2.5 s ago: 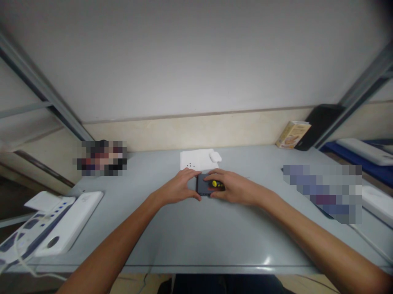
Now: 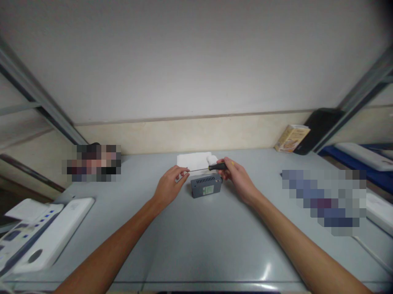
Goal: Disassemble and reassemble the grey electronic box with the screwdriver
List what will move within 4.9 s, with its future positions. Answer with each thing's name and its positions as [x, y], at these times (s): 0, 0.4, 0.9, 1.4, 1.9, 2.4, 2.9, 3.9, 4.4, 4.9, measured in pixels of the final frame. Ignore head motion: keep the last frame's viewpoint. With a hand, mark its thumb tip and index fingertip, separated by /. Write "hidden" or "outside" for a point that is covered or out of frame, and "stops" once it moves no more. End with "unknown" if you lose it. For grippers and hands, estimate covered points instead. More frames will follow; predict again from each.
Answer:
black and yellow screwdriver: [215, 167] [215, 167] [216, 167] [217, 167] [216, 168] [216, 168] [217, 165] [247, 162] [225, 156] [234, 160]
left hand: [188, 175]/[189, 173] [188, 175]/[189, 175] [190, 176]/[189, 179] [189, 177]/[191, 176] [190, 177]/[192, 177] [189, 176]/[191, 178] [190, 176]/[193, 170] [198, 189]/[205, 181] stops
right hand: [225, 157]/[217, 164] [225, 158]/[217, 164] [226, 156]/[217, 165] [228, 156]/[218, 164] [226, 156]/[218, 164] [225, 157]/[218, 165] [226, 156]/[221, 160] [256, 145]/[252, 154] [224, 151]/[219, 146] [237, 142]/[237, 153]

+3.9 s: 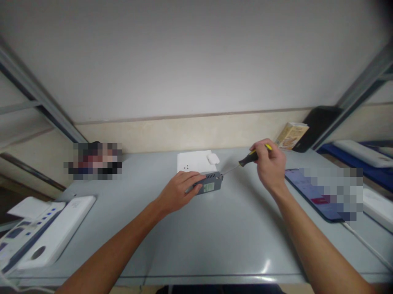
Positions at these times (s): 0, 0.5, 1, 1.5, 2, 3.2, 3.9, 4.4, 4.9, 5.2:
black and yellow screwdriver: [247, 159] [226, 152] [234, 157] [213, 159] [211, 161] [211, 162] [211, 162] [211, 162] [220, 155] [223, 159]
left hand: [199, 186]/[206, 178] [200, 186]/[206, 178] [199, 186]/[207, 179] [179, 165]/[184, 162] [184, 170]/[186, 165] [187, 171]/[186, 173] [187, 171]/[188, 170] [188, 172]/[188, 174] [186, 165]/[189, 162] [195, 178]/[198, 177]
right hand: [257, 142]/[253, 151] [225, 147]/[219, 143] [237, 140]/[237, 151] [218, 152]/[215, 155] [216, 154]/[212, 157] [216, 153]/[212, 159] [217, 153]/[213, 158] [216, 153]/[212, 159] [227, 146]/[222, 152] [228, 147]/[225, 154]

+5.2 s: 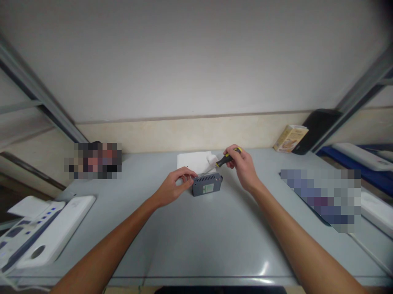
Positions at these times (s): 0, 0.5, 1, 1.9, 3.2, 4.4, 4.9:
grey electronic box: [207, 185] [207, 185] [207, 184] [207, 185] [207, 186] [214, 189] [209, 190]
black and yellow screwdriver: [223, 161] [220, 164] [220, 164] [220, 165] [221, 157] [221, 157] [212, 160]
left hand: [194, 180]/[197, 178] [194, 182]/[197, 179] [195, 182]/[199, 180] [196, 183]/[198, 185] [195, 187]/[198, 180] [204, 193]/[206, 190] [198, 182]/[199, 180]
right hand: [228, 149]/[225, 156] [223, 152]/[223, 159] [223, 152]/[223, 158] [219, 156]/[220, 156] [227, 146]/[226, 153] [226, 151]/[226, 153] [215, 156]/[217, 156]

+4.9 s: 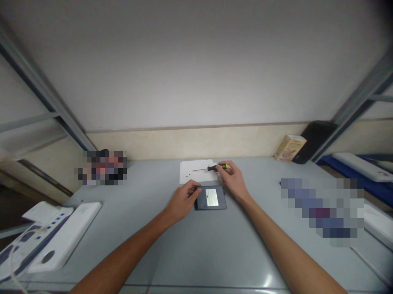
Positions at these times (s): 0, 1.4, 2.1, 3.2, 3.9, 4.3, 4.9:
grey electronic box: [211, 198] [207, 187] stops
black and yellow screwdriver: [214, 168] [226, 161] [220, 166] [239, 162] [232, 159] [239, 161] [209, 169]
left hand: [201, 189]/[201, 188] [196, 181]/[199, 191] [194, 179]/[194, 180] [200, 189]/[202, 179] [200, 188]/[202, 181] [200, 189]/[202, 181] [181, 174]/[184, 170]
right hand: [217, 165]/[218, 164] [234, 155]/[232, 157] [226, 160]/[224, 162] [245, 155]/[246, 156] [237, 156]/[235, 139] [239, 150]/[242, 154] [217, 164]/[212, 165]

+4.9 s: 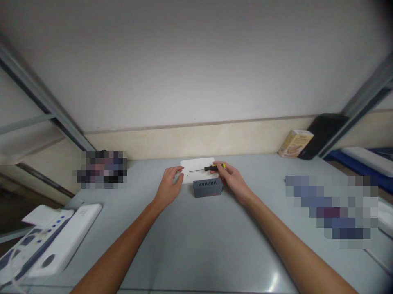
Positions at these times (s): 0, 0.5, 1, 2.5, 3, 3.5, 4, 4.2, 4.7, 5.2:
black and yellow screwdriver: [210, 168] [209, 170] [210, 170] [232, 161] [228, 164] [223, 167] [212, 163] [203, 160] [203, 160] [208, 164]
small black screw: [188, 176] [187, 176] [187, 176] [202, 175] [200, 178] [197, 182] [193, 184] [192, 186] hidden hidden
left hand: [182, 174]/[184, 169] [185, 178]/[188, 173] [186, 177]/[186, 178] [190, 178]/[195, 179] [194, 183]/[197, 182] [195, 183]/[197, 181] [195, 183]/[197, 182] [194, 183]/[196, 183] [200, 192]/[197, 186] [199, 192]/[197, 187]
right hand: [218, 163]/[213, 164] [218, 162]/[211, 164] [219, 162]/[211, 165] [246, 151]/[236, 154] [240, 153]/[232, 157] [232, 158]/[225, 161] [217, 154]/[214, 142] [208, 152]/[200, 144] [198, 156]/[198, 146] [212, 160]/[204, 153]

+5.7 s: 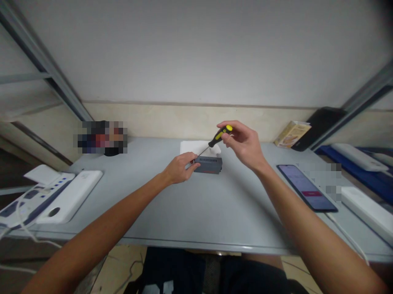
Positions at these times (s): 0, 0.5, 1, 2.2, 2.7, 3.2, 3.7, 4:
black and yellow screwdriver: [216, 140] [236, 142] [227, 142] [226, 143] [224, 143] [225, 143] [231, 143] [226, 155]
left hand: [199, 165]/[199, 163] [199, 166]/[200, 160] [199, 167]/[199, 161] [197, 163]/[198, 156] [199, 165]/[198, 155] [199, 165]/[199, 158] [197, 162]/[195, 168] [198, 165]/[201, 164]
right hand: [221, 133]/[218, 128] [248, 133]/[244, 134] [240, 135]/[235, 133] [235, 136]/[234, 133] [233, 138]/[234, 134] [234, 137]/[234, 133] [240, 134]/[239, 131] [232, 147]/[228, 146]

